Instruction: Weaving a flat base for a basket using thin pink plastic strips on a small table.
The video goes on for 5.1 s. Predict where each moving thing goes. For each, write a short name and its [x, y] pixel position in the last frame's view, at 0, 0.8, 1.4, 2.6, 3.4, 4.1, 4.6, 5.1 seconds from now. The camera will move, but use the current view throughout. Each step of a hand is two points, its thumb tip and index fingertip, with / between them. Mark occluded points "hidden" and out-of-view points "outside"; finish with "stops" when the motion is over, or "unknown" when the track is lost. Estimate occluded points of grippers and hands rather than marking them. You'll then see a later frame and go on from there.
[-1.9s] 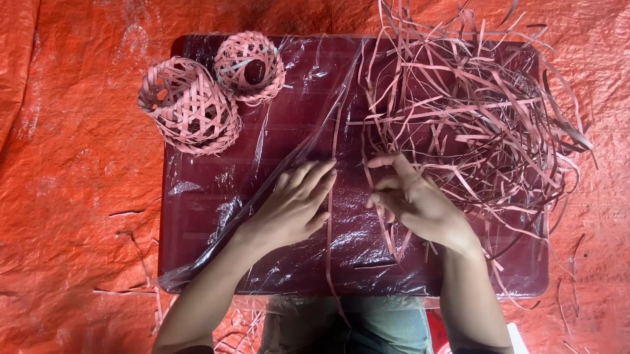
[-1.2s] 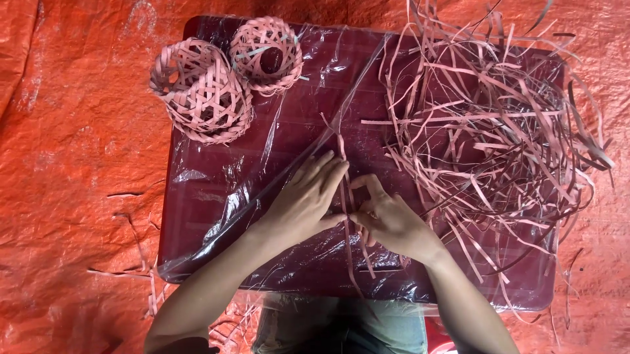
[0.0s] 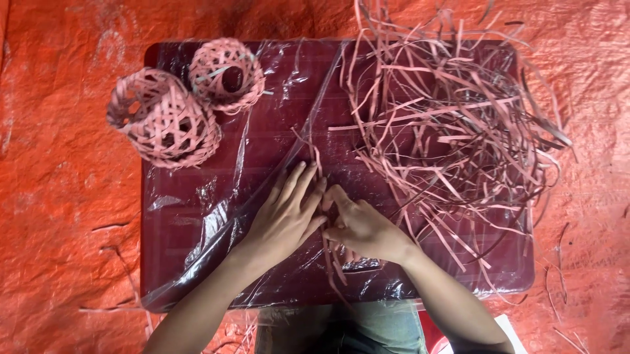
thin pink plastic strip: [324, 208] [328, 208] [327, 208] [326, 215] [326, 214] [324, 214] [324, 222] [321, 220]
long pink plastic strip: hidden hidden hidden hidden [342, 204] [328, 209] [328, 211] [330, 215]
left hand: [323, 220]/[323, 183] [332, 224]/[322, 180] [334, 226]/[322, 179] [334, 228]/[321, 178] [332, 228]/[321, 182] [332, 231]/[319, 182] [335, 240]/[322, 181] [339, 236]/[321, 178]
right hand: [329, 236]/[324, 209] [412, 135]/[415, 126] [411, 138]/[413, 125] [540, 244]/[533, 257] [347, 212]/[338, 204] [331, 212]/[322, 203] [329, 219]/[321, 208] [329, 220]/[329, 203]

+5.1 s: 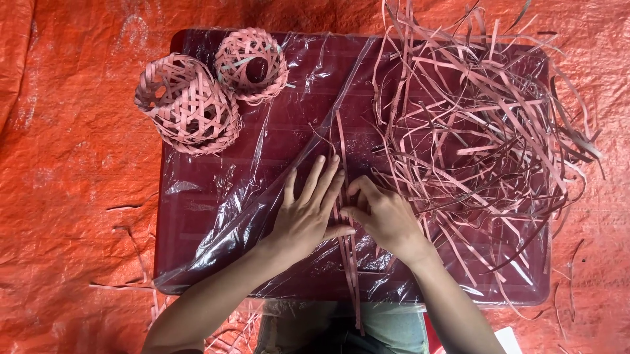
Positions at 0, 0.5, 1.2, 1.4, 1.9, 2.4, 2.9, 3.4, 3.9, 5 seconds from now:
curved pink plastic strip: hidden hidden hidden [438, 164] [416, 187] [389, 216] [380, 186] [356, 180] [353, 182] [349, 181]
left hand: [357, 234]/[342, 173] [356, 232]/[349, 175] [360, 232]/[351, 173] [360, 233]/[350, 173] [359, 232]/[351, 170] [360, 228]/[349, 172] [361, 230]/[349, 171] [359, 230]/[354, 170] stops
right hand: [347, 216]/[348, 199] [345, 214]/[351, 210] [432, 169]/[451, 164] [437, 172]/[443, 165] outside [402, 228]/[398, 209] [380, 200]/[372, 190] [359, 195]/[359, 184] [366, 205]/[366, 198] [591, 275]/[579, 287]

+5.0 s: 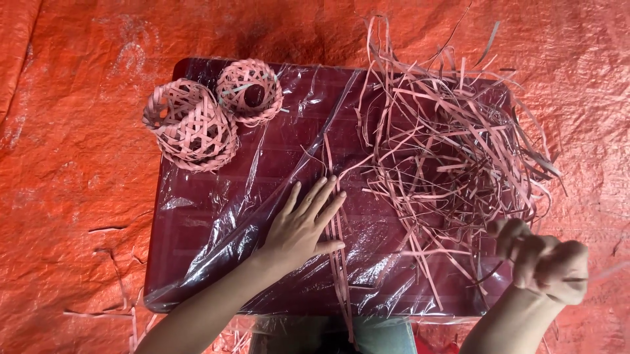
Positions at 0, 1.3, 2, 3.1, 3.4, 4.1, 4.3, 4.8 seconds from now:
curved pink plastic strip: [340, 199] [338, 184] stops
bent pink plastic strip: [507, 241] [344, 218] [346, 220] [407, 226] [369, 222] [376, 202] stops
right hand: [556, 279]/[546, 290] [339, 240]/[348, 230] [341, 239]/[346, 225] [404, 248]/[402, 216] [369, 243]/[371, 236] [372, 218]/[380, 213] [375, 210]/[382, 217] [379, 206]/[381, 218]

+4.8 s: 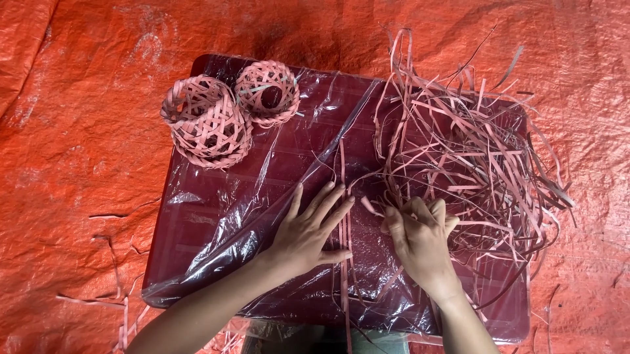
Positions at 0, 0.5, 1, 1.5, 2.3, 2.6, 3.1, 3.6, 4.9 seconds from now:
bent pink plastic strip: [384, 216] [380, 216] [372, 220] [372, 219] [371, 216] [369, 216] [363, 213] [363, 215] [364, 223]
right hand: [387, 219]/[387, 230] [374, 213]/[388, 221] [374, 217]/[383, 230] [378, 218]/[383, 231] [364, 211]/[384, 228] [364, 211]/[383, 230] [360, 211]/[368, 212] [360, 218]/[372, 223] [358, 237]/[360, 226]

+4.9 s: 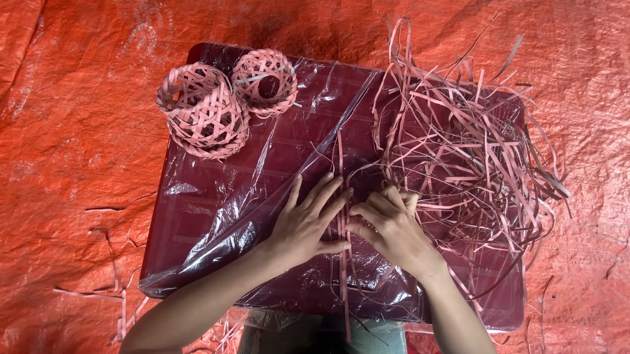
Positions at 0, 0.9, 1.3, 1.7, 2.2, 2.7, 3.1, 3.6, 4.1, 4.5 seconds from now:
bent pink plastic strip: [360, 214] [369, 213] [371, 212] [372, 211] [371, 212] [371, 213] [370, 214] [370, 211] [378, 210] [374, 216]
left hand: [353, 246]/[350, 190] [355, 248]/[352, 189] [359, 246]/[350, 190] [354, 245]/[350, 191] [352, 247]/[348, 190] [347, 246]/[331, 204] [342, 241]/[330, 205] [344, 241]/[345, 195] [350, 243]/[350, 192] [349, 243]/[351, 190]
right hand: [354, 229]/[356, 218] [367, 239]/[332, 232] [369, 238]/[337, 236] [356, 235]/[339, 225] [348, 235]/[347, 223] [352, 236]/[347, 223] [348, 238]/[350, 225] [350, 232]/[350, 224] [349, 258]/[343, 225] [381, 226]/[355, 224]

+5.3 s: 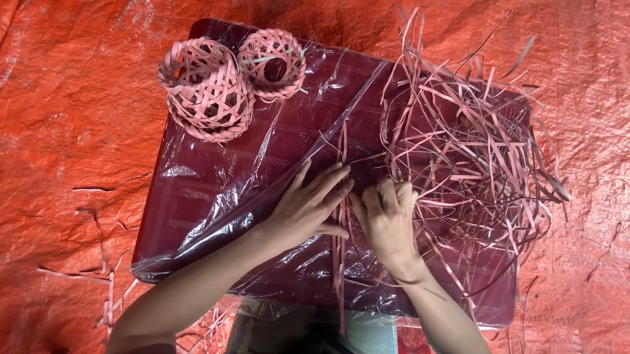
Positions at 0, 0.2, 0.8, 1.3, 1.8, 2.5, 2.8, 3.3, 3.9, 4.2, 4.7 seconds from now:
right hand: [356, 199]/[368, 209] [355, 203]/[363, 210] [352, 193]/[370, 201] [362, 201]/[367, 200] [361, 201]/[366, 203] [360, 203]/[363, 199] [362, 203]/[364, 200] [360, 202]/[362, 198] [359, 203]/[362, 201] [355, 206]/[358, 203] [355, 213]/[355, 208]

